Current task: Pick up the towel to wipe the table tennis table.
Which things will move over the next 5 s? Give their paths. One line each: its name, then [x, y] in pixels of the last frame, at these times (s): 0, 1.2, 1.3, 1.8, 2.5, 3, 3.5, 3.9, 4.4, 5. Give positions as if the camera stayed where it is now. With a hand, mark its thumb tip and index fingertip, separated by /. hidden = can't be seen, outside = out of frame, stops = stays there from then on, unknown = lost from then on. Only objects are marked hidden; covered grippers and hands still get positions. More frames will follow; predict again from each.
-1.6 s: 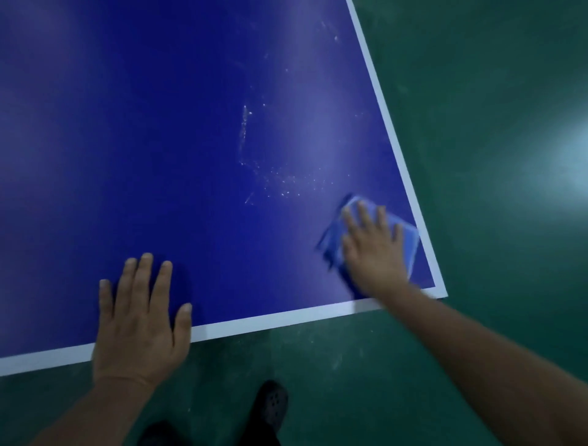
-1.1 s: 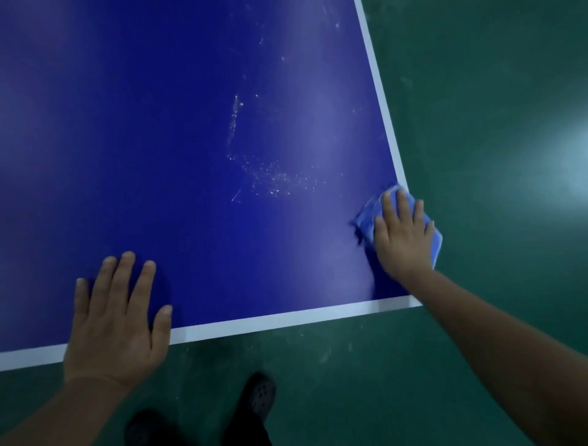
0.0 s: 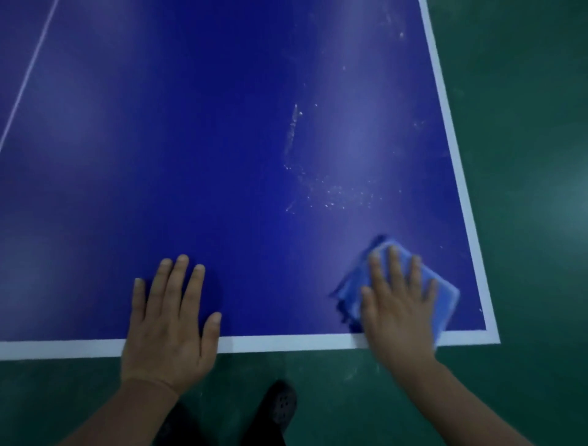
folded blue towel: [397, 292] [446, 209] [457, 280] [355, 281] [410, 298] [444, 178] [443, 161] [427, 190] [397, 150] [301, 31]
left hand: [214, 304]/[189, 269] [209, 305]/[185, 277] [209, 307]/[185, 278] [211, 308]/[189, 271] [211, 307]/[188, 272] [310, 288]/[270, 265] [327, 274]/[289, 260] [324, 276]/[288, 264] [322, 276]/[286, 267] [346, 254]/[306, 264]
right hand: [366, 286]/[374, 254] [430, 200]/[433, 177] [436, 273]/[435, 246] [328, 279]/[332, 241] [386, 300]/[381, 266] [431, 177]/[425, 152] [426, 162]/[416, 139] [408, 201]/[391, 178] [376, 155]/[365, 133] [285, 37]/[272, 18]

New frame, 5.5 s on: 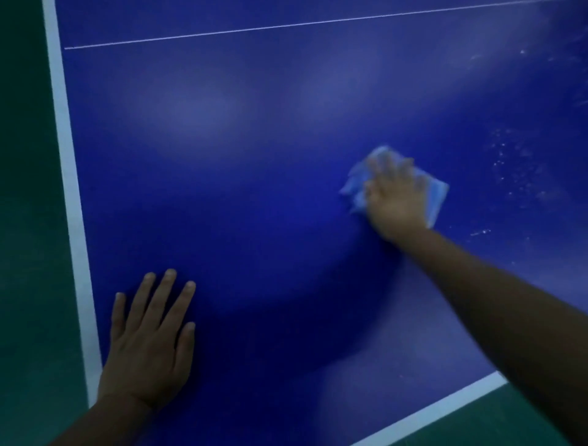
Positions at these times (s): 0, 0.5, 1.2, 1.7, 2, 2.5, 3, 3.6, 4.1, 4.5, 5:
folded blue towel: [395, 189] [354, 329] [458, 337] [451, 358] [357, 382] [380, 328] [466, 328] [443, 286] [532, 219] [503, 299] [511, 312]
left hand: [190, 317]/[186, 284] [188, 321]/[185, 283] [186, 325]/[185, 279] [189, 325]/[189, 280] [189, 325]/[186, 282] [304, 348]/[282, 305] [356, 343]/[331, 306] stops
right hand: [369, 185]/[373, 163] [329, 349]/[307, 318] [433, 316]/[448, 289] [426, 338]/[441, 308] [327, 375]/[339, 330] [348, 330]/[349, 289] [443, 321]/[442, 287] [416, 281]/[418, 249] [513, 202]/[527, 185] [476, 297]/[468, 268] [485, 308]/[477, 276]

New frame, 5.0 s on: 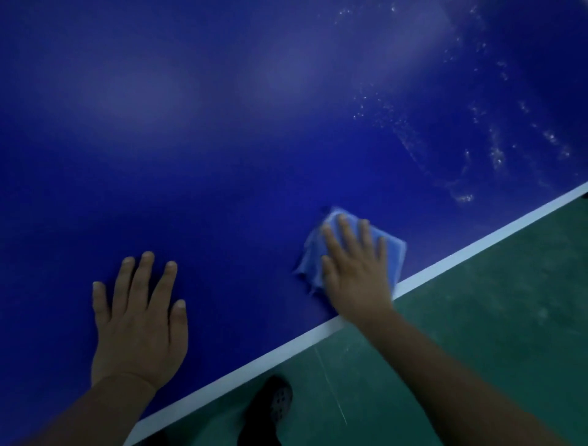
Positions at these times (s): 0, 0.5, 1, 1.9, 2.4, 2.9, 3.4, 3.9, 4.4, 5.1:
folded blue towel: [353, 257] [374, 231] [371, 199] [319, 12] [317, 16] outside outside [366, 10] [363, 56] [391, 67]
left hand: [177, 298]/[165, 265] [177, 298]/[165, 264] [209, 254]/[196, 232] [279, 106]/[259, 93] [278, 109]/[261, 95] [279, 95]/[259, 93] [282, 94]/[260, 92] [279, 97]/[259, 94] [278, 102]/[257, 91] [303, 136]/[278, 121]
right hand: [327, 255]/[328, 226] [349, 226]/[354, 199] [347, 204]/[338, 183] [301, 11]/outside [297, 11]/outside outside outside [348, 14]/[341, 1] [350, 71]/[330, 55] [376, 70]/[364, 53]

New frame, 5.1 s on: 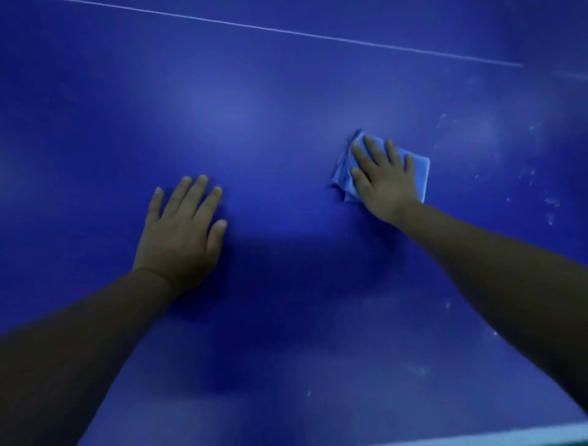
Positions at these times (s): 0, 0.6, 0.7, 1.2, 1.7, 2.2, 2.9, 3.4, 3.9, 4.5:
folded blue towel: [381, 169] [368, 261] [331, 291] [365, 314] [424, 407] [434, 419] [365, 390] [413, 282] [427, 105] [441, 82]
left hand: [218, 221]/[210, 193] [156, 398]/[158, 342] [156, 397]/[158, 343] [153, 396]/[158, 342] [151, 398]/[156, 342] [152, 397]/[155, 342] [154, 395]/[155, 341] [248, 315]/[237, 277] [350, 165]/[327, 139] [344, 170]/[332, 148]
right hand: [357, 168]/[359, 144] [337, 253]/[347, 221] [299, 292]/[301, 255] [337, 298]/[356, 268] [405, 373]/[435, 350] [419, 382]/[450, 366] [335, 392]/[336, 345] [384, 284]/[378, 251] [408, 101]/[406, 83] [425, 72]/[429, 59]

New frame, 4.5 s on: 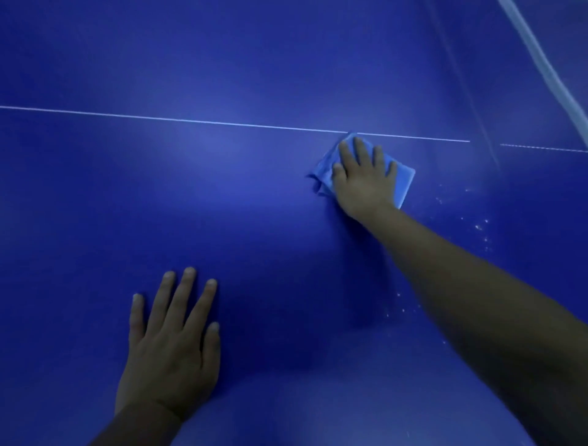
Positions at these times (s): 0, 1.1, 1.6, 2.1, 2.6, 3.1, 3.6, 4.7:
folded blue towel: [363, 173] [449, 173] [386, 178] [388, 190] [383, 186] [323, 321] [346, 338] outside
left hand: [212, 324]/[207, 282] [212, 323]/[206, 282] [211, 320]/[205, 281] [208, 319]/[196, 273] [207, 318]/[195, 281] [205, 317]/[193, 279] [181, 345]/[163, 294] outside
right hand: [340, 164]/[348, 144] [429, 158]/[439, 143] [360, 177]/[358, 153] [364, 193]/[357, 165] [358, 191]/[349, 162] [317, 352]/[283, 336] [313, 357]/[296, 315] outside

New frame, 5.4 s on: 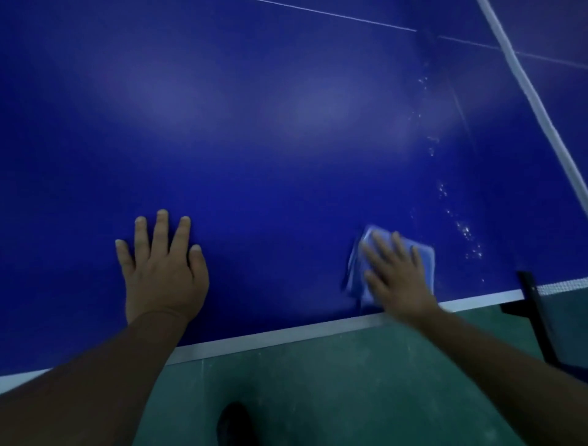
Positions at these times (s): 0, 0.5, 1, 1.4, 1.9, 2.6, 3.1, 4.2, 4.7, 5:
folded blue towel: [391, 268] [430, 289] [460, 281] [412, 270] [408, 181] [398, 58] [325, 43] [413, 46] [416, 43] [433, 105]
left hand: [193, 246]/[179, 218] [192, 245]/[177, 218] [214, 256]/[208, 229] [218, 257]/[208, 230] [320, 182]/[305, 167] [345, 97]/[325, 87] [339, 96]/[319, 75] [343, 95]/[323, 85] [344, 97]/[323, 87] [344, 96]/[322, 91]
right hand: [367, 268]/[364, 236] [416, 266]/[433, 251] [446, 259]/[462, 244] [390, 269]/[389, 242] [391, 179]/[380, 161] [382, 50]/[382, 40] [309, 37]/[308, 21] [399, 27]/[417, 26] [401, 21]/[418, 22] [414, 93]/[426, 91]

